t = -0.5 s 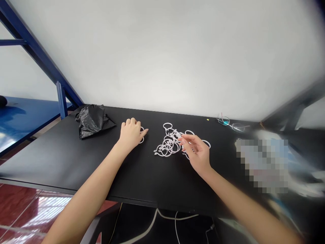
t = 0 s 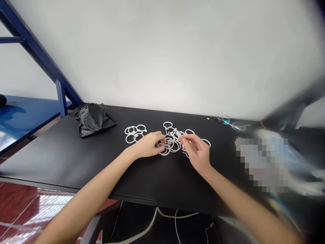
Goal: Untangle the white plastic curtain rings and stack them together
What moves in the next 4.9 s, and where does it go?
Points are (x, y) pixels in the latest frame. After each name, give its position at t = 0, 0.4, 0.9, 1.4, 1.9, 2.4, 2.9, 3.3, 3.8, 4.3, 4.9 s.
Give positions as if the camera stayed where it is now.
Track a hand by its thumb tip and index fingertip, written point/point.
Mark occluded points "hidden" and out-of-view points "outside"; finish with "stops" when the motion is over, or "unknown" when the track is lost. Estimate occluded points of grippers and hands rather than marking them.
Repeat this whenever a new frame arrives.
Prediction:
white plastic curtain ring: (166, 144) (169, 143) (172, 141) (176, 138) (174, 140) (185, 135) (181, 135) (175, 141) (172, 135) (173, 135) (173, 137)
left hand: (163, 146)/(165, 147) (167, 141)/(166, 143) (169, 140)/(170, 142) (168, 140)/(169, 141) (171, 144)/(175, 138) (166, 130)/(163, 131) (166, 135)/(166, 132) (170, 138)/(174, 134) (170, 133)/(166, 135) (171, 135)/(167, 138) (174, 138)/(170, 138)
right hand: (183, 139)/(180, 139) (177, 145)/(176, 143) (174, 147)/(174, 140) (183, 140)/(183, 136) (182, 141)/(181, 137) (188, 139)/(188, 133) (186, 140)/(185, 134) (181, 142)/(178, 141) (177, 145)/(178, 137) (179, 143)/(177, 138) (180, 143)/(179, 139)

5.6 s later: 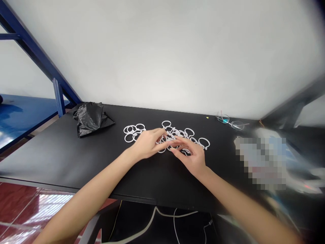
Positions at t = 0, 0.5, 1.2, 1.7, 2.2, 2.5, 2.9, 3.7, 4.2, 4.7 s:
white plastic curtain ring: (168, 140) (139, 128) (141, 128) (141, 128) (141, 128) (141, 128) (141, 128) hidden hidden hidden
white plastic curtain ring: hidden (165, 140) (164, 141) (165, 140) (173, 141) (174, 139) (170, 142) (142, 127) (140, 127) (138, 125)
left hand: (171, 140)/(164, 139) (144, 125)/(138, 125) (166, 151)/(167, 145) (166, 144)/(166, 147) (172, 142)/(171, 145) (173, 143)/(172, 144) (175, 145)/(177, 143) (146, 124)/(139, 123) (141, 126)/(140, 127) (167, 150)/(166, 143)
right hand: (173, 148)/(173, 139) (177, 144)/(174, 142) (178, 143)/(175, 143) (178, 144)/(175, 144) (180, 139)/(177, 138) (180, 139)/(177, 139) (178, 143)/(175, 145) (180, 141)/(175, 137) stops

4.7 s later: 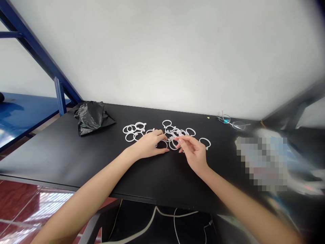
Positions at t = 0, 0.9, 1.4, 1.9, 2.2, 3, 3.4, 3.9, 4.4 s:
white plastic curtain ring: (162, 145) (162, 145) (165, 150) (170, 144) (171, 144) (171, 148) (172, 148) (144, 123) (144, 122)
left hand: (168, 150)/(167, 142) (155, 132)/(154, 126) (147, 128)/(146, 132) (150, 128)/(152, 131) (154, 128)/(156, 130) (175, 148)/(177, 138) (178, 155)/(177, 149) (151, 124)/(145, 123) (149, 126)/(145, 125)
right hand: (180, 140)/(175, 140) (162, 164)/(156, 154) (167, 155)/(166, 159) (172, 150)/(169, 151) (173, 148)/(171, 150) (174, 150)/(170, 145) (175, 151)/(170, 150) (181, 139)/(179, 139) (175, 145)/(174, 146)

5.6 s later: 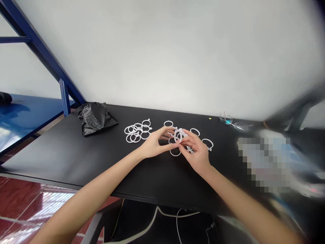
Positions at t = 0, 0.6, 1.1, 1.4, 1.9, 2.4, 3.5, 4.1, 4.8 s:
white plastic curtain ring: (179, 136) (173, 143) (173, 145) (162, 134) (149, 128) stops
white plastic curtain ring: (175, 150) (175, 150) (175, 150) (175, 150) (176, 151) (175, 144) (173, 138) (153, 134) (154, 133)
left hand: (177, 147)/(177, 132) (178, 149)/(185, 141) (178, 149)/(185, 146) (166, 138)/(168, 129) (151, 129)/(151, 130) (173, 139)/(174, 132) (171, 138)/(171, 138) (156, 135)/(155, 129) (159, 135)/(159, 137)
right hand: (178, 145)/(182, 131) (178, 145)/(176, 141) (178, 144)/(176, 145) (178, 145)/(179, 140) (175, 152)/(171, 153) (177, 150)/(173, 151) (178, 143)/(178, 136) (174, 150)/(172, 149) (174, 149)/(172, 151)

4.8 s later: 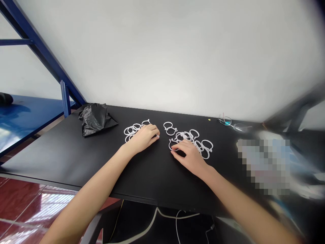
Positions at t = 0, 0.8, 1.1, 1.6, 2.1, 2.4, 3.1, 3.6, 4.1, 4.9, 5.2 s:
white plastic curtain ring: (154, 134) (164, 138) (175, 145) (174, 145) (161, 130) (149, 129) hidden hidden hidden hidden hidden
white plastic curtain ring: (174, 145) (173, 149) (173, 149) (173, 149) (173, 149) (171, 154) (170, 148) (172, 142) (177, 146) (149, 129) (143, 132)
left hand: (158, 136)/(158, 138) (169, 133)/(167, 134) (178, 142)/(176, 142) (177, 143)/(180, 144) (162, 126)/(162, 126) (148, 128)/(149, 130) (170, 141)/(172, 140) (170, 139)/(169, 136) (173, 143)/(169, 141) (151, 128)/(148, 126) (139, 132)/(142, 129)
right hand: (173, 150)/(172, 152) (171, 152)/(171, 153) (170, 153)/(176, 140) (170, 153)/(174, 146) (170, 153)/(173, 139) (168, 159)/(167, 155) (172, 154)/(170, 154) (175, 149)/(173, 149) (172, 150)/(170, 142) (179, 143)/(179, 134) (182, 141)/(181, 134)

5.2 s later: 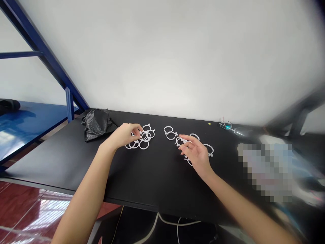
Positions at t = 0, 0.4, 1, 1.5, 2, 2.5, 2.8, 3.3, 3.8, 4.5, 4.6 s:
white plastic curtain ring: (168, 129) (168, 129) (167, 128) (180, 141) (179, 143) (139, 130) (139, 131) hidden hidden hidden hidden
white plastic curtain ring: (171, 136) (171, 136) (171, 136) (171, 136) (171, 136) (171, 136) (171, 136) (173, 135) (185, 144) (182, 146) (181, 146)
left hand: (140, 136)/(142, 134) (159, 128)/(160, 132) (169, 133)/(168, 135) (182, 147)/(184, 139) (183, 146)/(182, 145) (144, 133)/(143, 127) (148, 130)/(147, 121) (172, 137)/(171, 138) (186, 149)/(184, 152) (186, 151)/(188, 146) (186, 151)/(188, 147)
right hand: (181, 146)/(181, 138) (191, 138)/(189, 134) (195, 136)/(193, 134) (186, 145)/(182, 145) (184, 145)/(181, 144) (190, 141)/(186, 139) (192, 140)/(188, 140) (194, 139)/(191, 138) (190, 137)/(187, 140) (186, 143)/(184, 145) (186, 143)/(185, 146)

